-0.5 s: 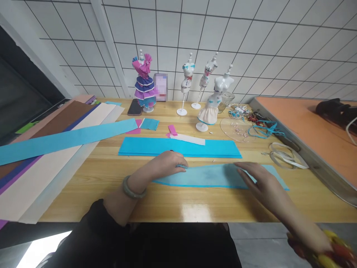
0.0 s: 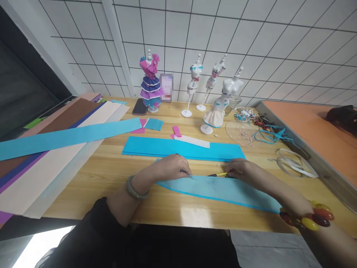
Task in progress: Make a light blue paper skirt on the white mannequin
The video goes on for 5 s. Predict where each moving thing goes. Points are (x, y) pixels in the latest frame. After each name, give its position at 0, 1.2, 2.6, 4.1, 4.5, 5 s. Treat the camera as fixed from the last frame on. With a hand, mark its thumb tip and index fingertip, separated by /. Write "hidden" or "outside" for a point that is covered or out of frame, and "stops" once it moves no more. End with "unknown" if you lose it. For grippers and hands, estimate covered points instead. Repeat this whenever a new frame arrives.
light blue paper strip with darker blue edge: (220, 190) (217, 181) (227, 179) stops
yellow and black thread snips: (220, 175) (249, 160) stops
left hand: (191, 177)/(191, 181) (187, 166)/(189, 162) (201, 183)/(205, 164) (203, 194)/(208, 178) (207, 195)/(208, 177) unknown
right hand: (226, 172)/(226, 177) (245, 175)/(247, 176) (219, 193)/(217, 170) unknown

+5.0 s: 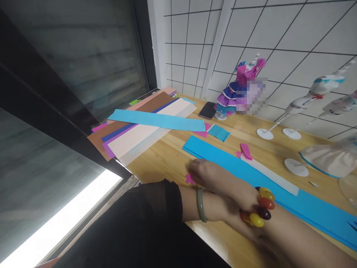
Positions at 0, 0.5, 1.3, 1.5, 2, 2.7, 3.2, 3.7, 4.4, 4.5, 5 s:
light blue paper strip with darker blue edge: (322, 260) (322, 260) (322, 260) (322, 260) (322, 260) (331, 263) outside outside outside stops
small pink paper flower: (190, 179) (240, 153) (253, 153) stops
white mannequin with cream skirt: (335, 153) (335, 153) (335, 153) (335, 153) (335, 153) (335, 153) (335, 153) (335, 153) (335, 153) outside outside
right hand: (193, 174)/(189, 170) (240, 155)/(238, 157) (269, 211)/(263, 215) (272, 210)/(266, 211) (271, 206)/(269, 210) (285, 211)/(276, 203) (276, 203)/(266, 192) (268, 199)/(257, 198) (267, 199)/(255, 195) (267, 199)/(255, 195) (268, 200)/(257, 197)

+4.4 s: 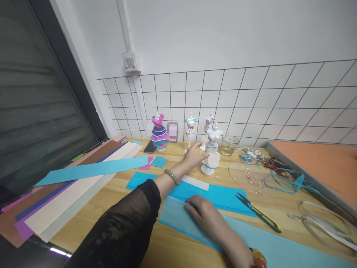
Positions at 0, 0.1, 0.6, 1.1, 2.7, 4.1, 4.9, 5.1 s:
yellow and black thread snips: (259, 213) (259, 213) (259, 213) (259, 213) (259, 213) (259, 213) (271, 202) (242, 204)
white mannequin with cream skirt: (212, 150) (211, 149) (198, 137) (160, 144) (163, 150) stops
thin white tape roll: (324, 229) (324, 229) (324, 229) hidden hidden (185, 185) stops
left hand: (209, 156)/(203, 144) (214, 154)/(208, 141) (202, 140)/(198, 130) (164, 145)/(161, 136) (147, 137)/(142, 124) (189, 171)/(191, 174) stops

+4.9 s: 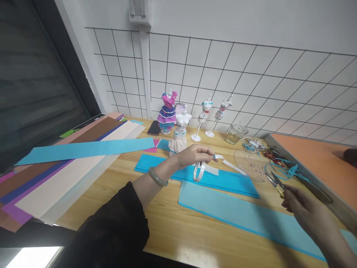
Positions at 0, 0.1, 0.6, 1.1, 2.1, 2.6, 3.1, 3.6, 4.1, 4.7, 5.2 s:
yellow and black thread snips: (278, 187) (264, 190) (229, 180) (228, 175) (329, 159) (323, 164) (312, 170) (292, 183) stops
thin white tape roll: (199, 170) (199, 170) (202, 175) (202, 175) (201, 171) (202, 173) (204, 176) (201, 165) (197, 168) (193, 171) (191, 170)
left hand: (214, 159)/(214, 162) (215, 159)/(215, 162) (222, 164)/(219, 166) (222, 167)/(220, 169) (221, 160)/(216, 162) (220, 163)/(216, 165) (223, 165)/(220, 167) (219, 150)/(219, 156) (216, 152)/(219, 156) (218, 154)/(217, 158) (217, 149)/(214, 155)
right hand: (281, 190)/(275, 190) (266, 189)/(258, 192) (231, 173)/(220, 178) (232, 171)/(223, 176) (317, 161)/(320, 171) (298, 175)/(301, 180) (263, 165)/(263, 167) (222, 155)/(223, 149) (223, 153)/(222, 151) (220, 153)/(218, 151) (228, 148)/(225, 147)

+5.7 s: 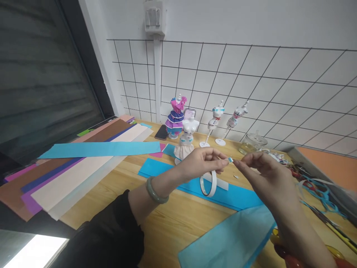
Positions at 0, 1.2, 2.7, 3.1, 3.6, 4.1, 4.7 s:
white mannequin with cream skirt: (186, 139) (186, 139) (208, 156) (213, 159) (215, 159) (218, 160) (215, 160)
thin white tape roll: (208, 183) (211, 193) (230, 178) (230, 182) (232, 182) (237, 185) (237, 180)
left hand: (232, 163)/(229, 162) (227, 177)/(230, 149) (215, 159)/(214, 154) (222, 164)/(218, 161) (222, 165)/(217, 163) (227, 165)/(222, 163) (221, 158)/(218, 162)
right hand: (234, 161)/(240, 163) (225, 178)/(225, 187) (223, 161)/(227, 170) (223, 159)/(226, 169) (221, 160)/(227, 172) (223, 162)/(232, 173) (226, 161)/(229, 172)

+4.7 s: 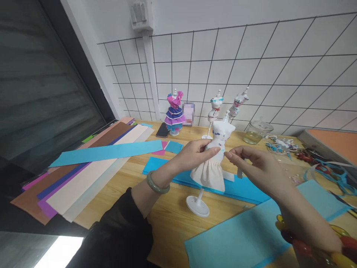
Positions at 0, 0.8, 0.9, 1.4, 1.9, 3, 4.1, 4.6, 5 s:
white mannequin with cream skirt: (215, 153) (216, 151) (217, 152) (217, 156) (218, 159) (218, 149) (204, 142) stops
thin white tape roll: (240, 170) (244, 170) (243, 170) (244, 174) (236, 175) hidden (208, 172) (213, 172) (219, 175)
left hand: (222, 149)/(219, 154) (222, 150)/(223, 150) (223, 150)/(223, 151) (221, 152)/(223, 155) (218, 151)/(225, 154) (221, 160)/(216, 148) (200, 147)/(205, 139) (205, 150)/(208, 140) (205, 148)/(207, 139)
right hand: (226, 152)/(231, 163) (230, 154)/(231, 160) (230, 155)/(229, 159) (230, 160)/(227, 159) (226, 163)/(225, 159) (222, 153)/(225, 152) (215, 155)/(211, 149) (214, 157)/(212, 158) (217, 153)/(220, 162)

